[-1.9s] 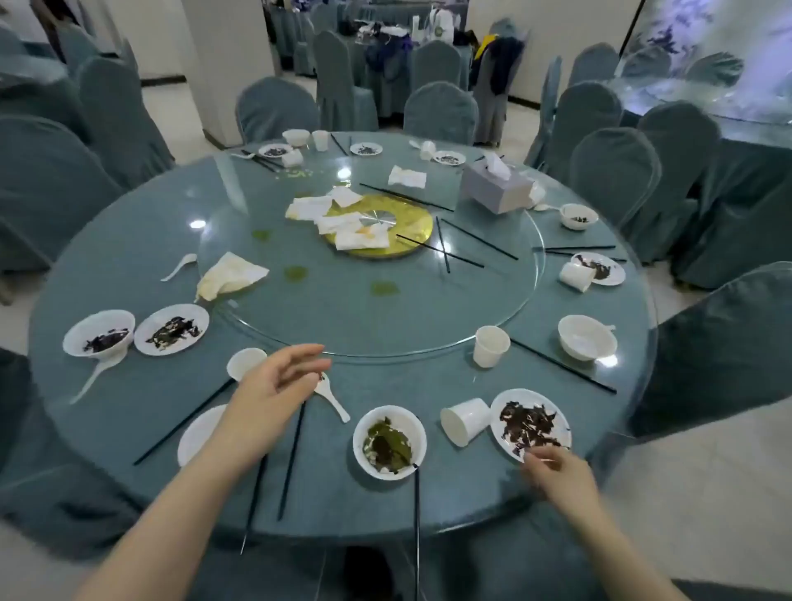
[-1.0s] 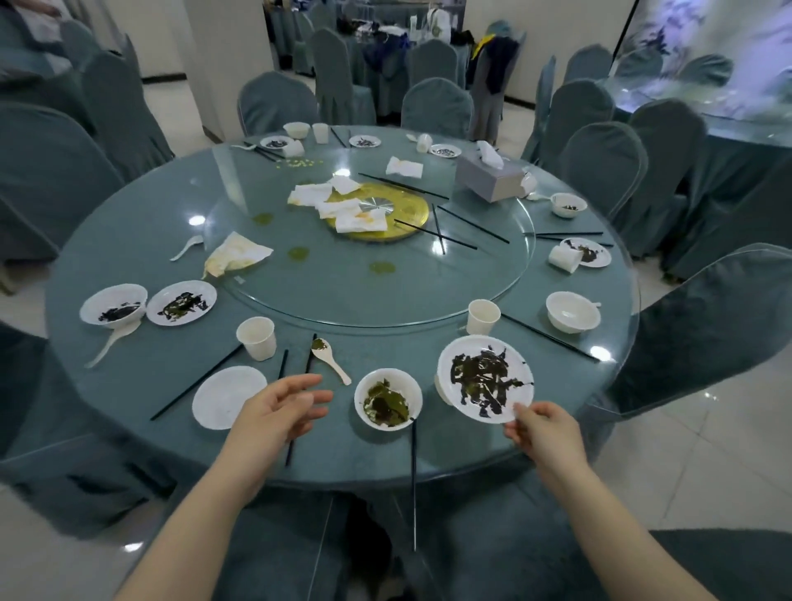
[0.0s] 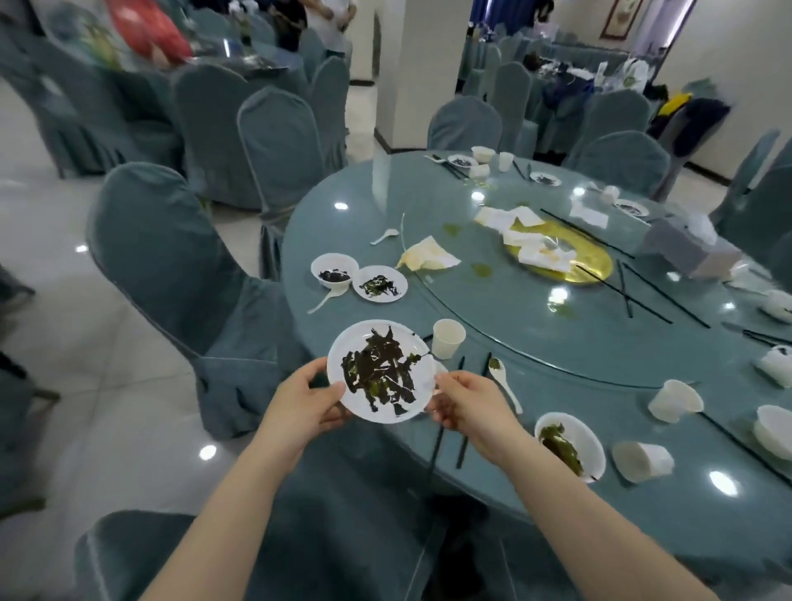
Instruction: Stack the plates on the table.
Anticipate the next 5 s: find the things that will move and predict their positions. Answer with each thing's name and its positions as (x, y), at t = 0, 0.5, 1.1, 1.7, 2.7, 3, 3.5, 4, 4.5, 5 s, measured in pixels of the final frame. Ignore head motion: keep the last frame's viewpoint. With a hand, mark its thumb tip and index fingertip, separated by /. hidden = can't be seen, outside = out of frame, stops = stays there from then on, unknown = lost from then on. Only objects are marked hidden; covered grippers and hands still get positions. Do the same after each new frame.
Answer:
white plate with dark leaf scraps: (381, 371) (301, 331) (287, 334) (328, 344) hidden hidden hidden hidden hidden hidden
white plate with dark and green scraps: (380, 284) (380, 284) (381, 282) (387, 301) (602, 480) outside outside outside outside outside
left hand: (343, 384)/(347, 360) (273, 354)/(264, 340) (259, 359)/(242, 346) (300, 366)/(293, 353) (547, 485)/(555, 458) outside outside outside outside outside
right hand: (434, 377)/(430, 388) (387, 300)/(387, 307) (393, 297)/(392, 300) (423, 316)/(422, 313) (666, 522)/(653, 492) outside outside outside outside outside

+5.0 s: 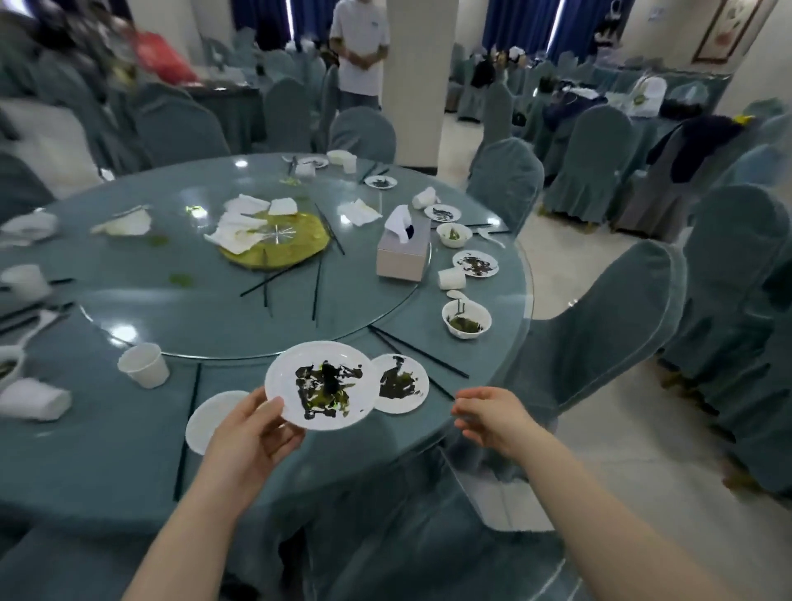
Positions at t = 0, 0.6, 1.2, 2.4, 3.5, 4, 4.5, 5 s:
white plate with dark and green scraps: (322, 385) (309, 403) (448, 403) hidden hidden hidden hidden hidden
white plate with dark sauce patch: (397, 383) (393, 380) (450, 360) (466, 253) (551, 263) hidden hidden hidden
white plate with brown smears: (475, 263) (475, 263) (475, 263) (468, 266) (533, 250) (581, 236) (588, 203) (537, 192)
left hand: (283, 400)/(291, 386) (283, 433)/(274, 417) (447, 415)/(422, 398) (476, 250)/(458, 250) (572, 265)/(563, 255) (630, 224)/(608, 222) (624, 190)/(608, 188) (565, 180)/(558, 175)
right hand: (455, 405)/(455, 399) (420, 390)/(421, 396) (501, 350)/(496, 350) (502, 262)/(506, 260) (596, 235)/(593, 235) (645, 218)/(642, 216) (639, 185)/(641, 179) (585, 167)/(584, 167)

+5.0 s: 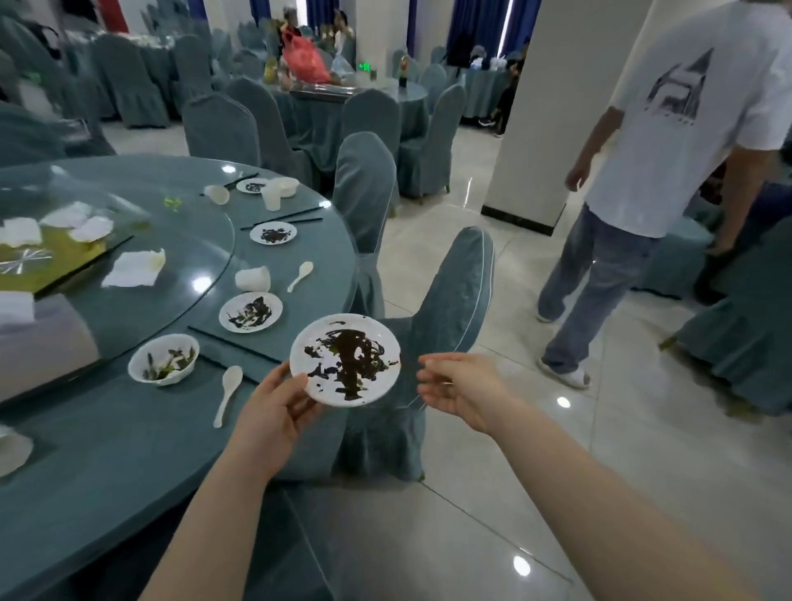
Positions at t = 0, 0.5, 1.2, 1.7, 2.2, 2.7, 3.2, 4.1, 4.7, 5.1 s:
white plate with brown smears: (345, 359) (310, 323) (181, 320) (161, 340) (171, 340) hidden hidden hidden hidden hidden
white plate with green-brown streaks: (251, 312) (251, 312) (251, 312) (240, 310) (199, 333) (207, 304) (209, 248) (196, 242) (280, 242) hidden
white plate with dark clump: (273, 233) (273, 233) (273, 233) (273, 233) (273, 233) (273, 233) (273, 233) (273, 220) (299, 218) (387, 195)
left hand: (307, 377)/(307, 358) (275, 362)/(268, 350) (157, 365)/(143, 357) (147, 387)/(127, 387) (178, 363)/(158, 361) (192, 322)/(176, 313) (196, 256)/(183, 253) (184, 249)/(173, 244) (274, 243)/(262, 238) (374, 203)/(366, 200)
right hand: (426, 364)/(418, 363) (396, 304)/(390, 308) (288, 313)/(293, 314) (266, 314)/(269, 311) (232, 312)/(230, 313) (242, 295)/(235, 287) (282, 243)/(282, 241) (293, 230)/(296, 228) (330, 213)/(330, 214) (411, 196)/(410, 189)

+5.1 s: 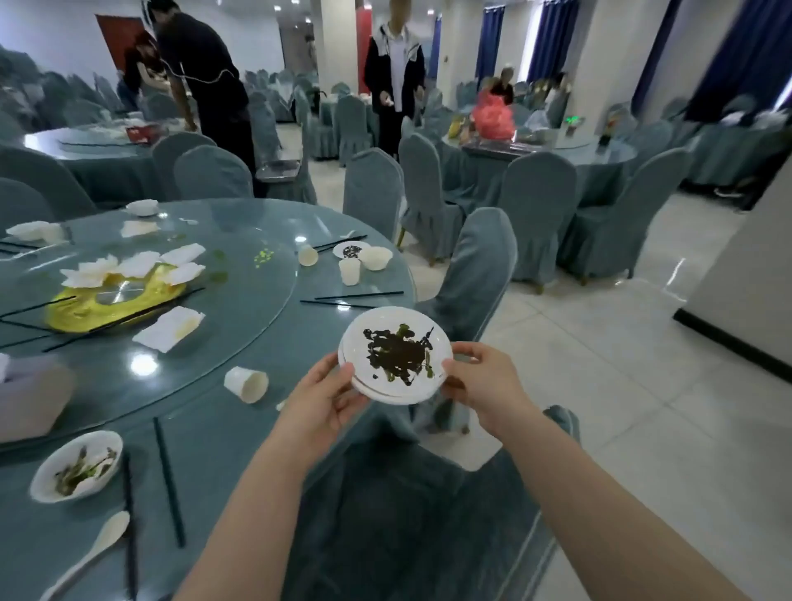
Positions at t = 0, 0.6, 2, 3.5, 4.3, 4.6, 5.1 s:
white plate with dark clump: (396, 353) (575, 327) (416, 232) (360, 249) (440, 222) hidden hidden
white plate with black streaks: (351, 250) (351, 250) (351, 250) (367, 223) (440, 215) (477, 186) (493, 172)
left hand: (354, 368)/(357, 353) (553, 337)/(540, 325) (416, 241)/(410, 235) (359, 257)/(351, 252) (440, 219)/(433, 215) (474, 190)/(469, 187) (490, 173)/(484, 170)
right hand: (441, 362)/(444, 349) (651, 322)/(640, 321) (450, 219)/(445, 222) (384, 226)/(385, 225) (454, 201)/(453, 203) (490, 181)/(486, 176) (502, 169)/(501, 169)

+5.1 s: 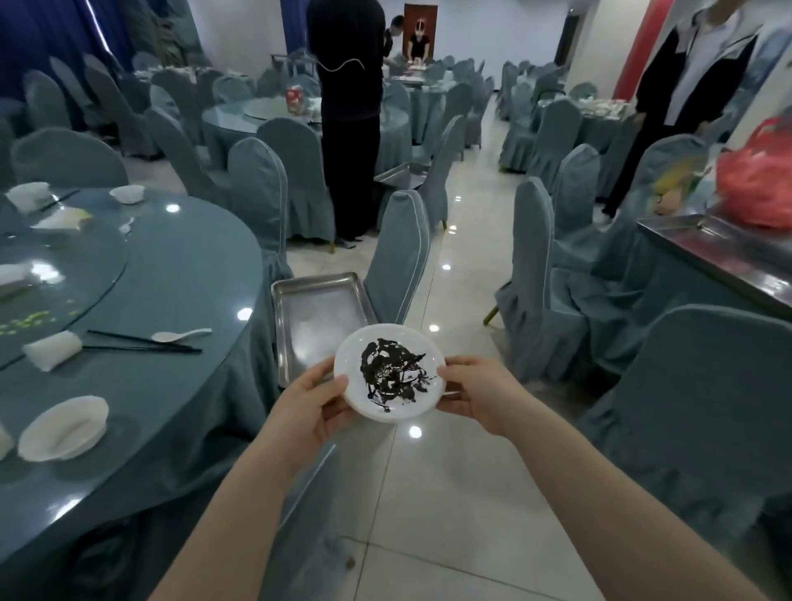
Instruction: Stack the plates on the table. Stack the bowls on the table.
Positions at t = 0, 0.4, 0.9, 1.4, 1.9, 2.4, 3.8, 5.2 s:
white plate with black streaks: (390, 372) (412, 287) (348, 252) (265, 267) (218, 275) (200, 276) (200, 276) hidden
empty white bowl: (64, 429) (64, 429) (64, 429) (64, 429) (64, 429) (64, 429) (136, 509) hidden
left hand: (347, 382)/(349, 360) (372, 293)/(376, 289) (289, 269)/(292, 262) (194, 284)/(202, 287) (137, 326)/(143, 321) (108, 406)/(116, 422) (214, 459)/(187, 481) unknown
right hand: (436, 372)/(432, 369) (442, 288)/(439, 283) (370, 250)/(367, 247) (284, 262)/(284, 264) (234, 270)/(236, 276) (229, 284)/(229, 288) (187, 391)/(178, 405) unknown

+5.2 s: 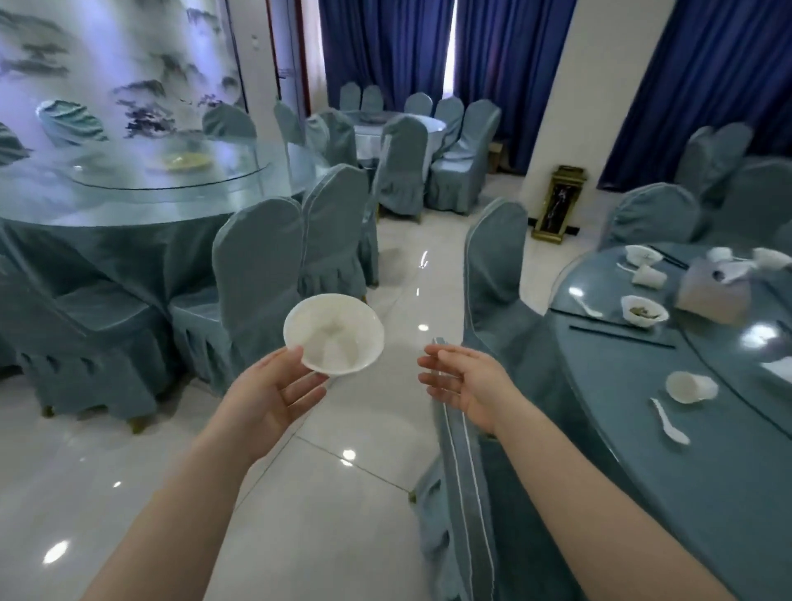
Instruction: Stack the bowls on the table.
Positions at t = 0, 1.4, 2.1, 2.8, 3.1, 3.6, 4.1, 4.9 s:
empty white bowl: (334, 333) (528, 193) (573, 207) (527, 164) (514, 156) (538, 157) hidden hidden
white bowl with green stems: (643, 311) (643, 311) (648, 305) (562, 181) (538, 171) (552, 166) (599, 174) (670, 184)
white bowl with green sauce: (642, 257) (642, 257) (642, 257) (642, 257) (642, 257) (642, 257) (642, 257) (659, 251)
left hand: (303, 350)/(309, 347) (513, 186)/(517, 193) (561, 198)/(562, 206) (524, 169)/(528, 172) (517, 160)/(522, 163) (543, 149)/(548, 157) (591, 164)/(597, 166) (663, 174)/(668, 178)
right hand: (440, 352)/(427, 351) (583, 274)/(582, 278) (626, 307)/(630, 313) (553, 184)/(551, 187) (535, 171)/(536, 175) (557, 171)/(559, 171) (601, 176)/(600, 179) (644, 245)/(642, 252)

